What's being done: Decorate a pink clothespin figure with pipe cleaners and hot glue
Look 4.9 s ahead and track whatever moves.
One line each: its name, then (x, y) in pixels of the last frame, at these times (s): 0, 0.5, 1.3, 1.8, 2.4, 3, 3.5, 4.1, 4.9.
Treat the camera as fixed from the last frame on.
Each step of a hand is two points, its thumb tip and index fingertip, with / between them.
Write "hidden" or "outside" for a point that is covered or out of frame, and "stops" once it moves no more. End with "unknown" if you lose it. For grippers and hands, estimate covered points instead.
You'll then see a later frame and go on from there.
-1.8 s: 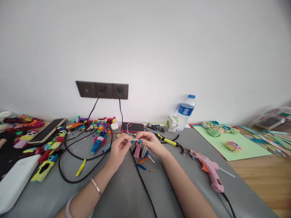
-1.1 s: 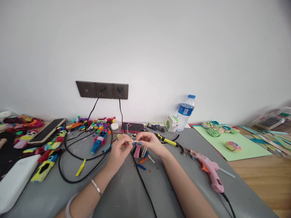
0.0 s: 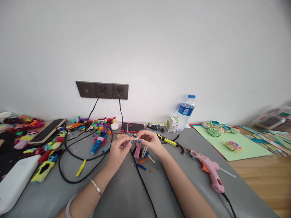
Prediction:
beige pipe cleaner piece: (135, 139) (135, 139) (135, 139) (135, 138) (135, 139) (143, 155) (145, 163) stops
beige pipe cleaner piece: (143, 151) (143, 151) (143, 151) (143, 151) (143, 151) (143, 151) (143, 151) (145, 149) (144, 134)
left hand: (131, 140)/(135, 140) (131, 140)/(134, 141) (132, 141)/(133, 141) (131, 140)/(132, 141) (132, 141)/(134, 142) (140, 154)/(140, 159) (140, 161)/(141, 159) (136, 152)/(139, 155) (140, 163)/(142, 164)
right hand: (138, 139)/(137, 139) (138, 137)/(137, 139) (138, 137)/(137, 139) (138, 137)/(136, 137) (138, 135)/(138, 137) (150, 125)/(148, 125) (146, 127)/(144, 129) (150, 143)/(143, 144) (146, 132)/(145, 132)

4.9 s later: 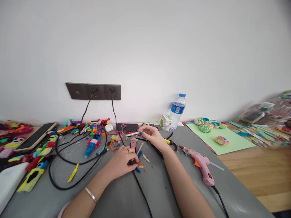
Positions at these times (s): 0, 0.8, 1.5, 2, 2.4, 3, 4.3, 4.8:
beige pipe cleaner piece: (133, 134) (133, 133) (127, 140) (128, 140) (130, 143) (131, 144) (126, 141) (126, 140)
orange pipe cleaner piece: (139, 163) (130, 144) (128, 141) (129, 142) (131, 144) (132, 147) (140, 159) (140, 159)
left hand: (135, 163)/(137, 165) (129, 146)/(130, 145) (126, 143)/(127, 140) (127, 143)/(128, 141) (128, 143)/(129, 143) (131, 146)/(130, 147) (130, 141)/(129, 145) (129, 140)/(127, 146)
right hand: (140, 132)/(139, 132) (141, 132)/(140, 132) (133, 140)/(135, 140) (133, 141)/(133, 140) (133, 142)/(134, 143) (135, 145)/(136, 147) (130, 144)/(133, 144) (133, 139)/(134, 138)

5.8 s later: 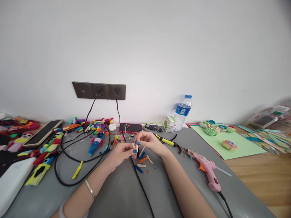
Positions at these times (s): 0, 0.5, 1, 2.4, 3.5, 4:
left hand: (139, 149)/(135, 155) (139, 148)/(135, 151) (135, 148)/(136, 150) (133, 146)/(134, 148) (134, 145)/(135, 150) (132, 144)/(134, 143)

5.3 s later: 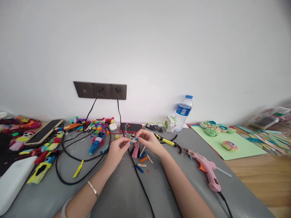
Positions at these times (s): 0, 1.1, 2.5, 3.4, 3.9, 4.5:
pink hot glue gun: (208, 168) (208, 168) (166, 132) (156, 141) stops
beige pipe cleaner piece: (134, 140) (133, 141) (130, 136) stops
right hand: (136, 138)/(137, 139) (135, 140)/(135, 140) (166, 134)/(163, 141) (154, 147)/(153, 152) (155, 147)/(156, 153) (155, 147)/(158, 154)

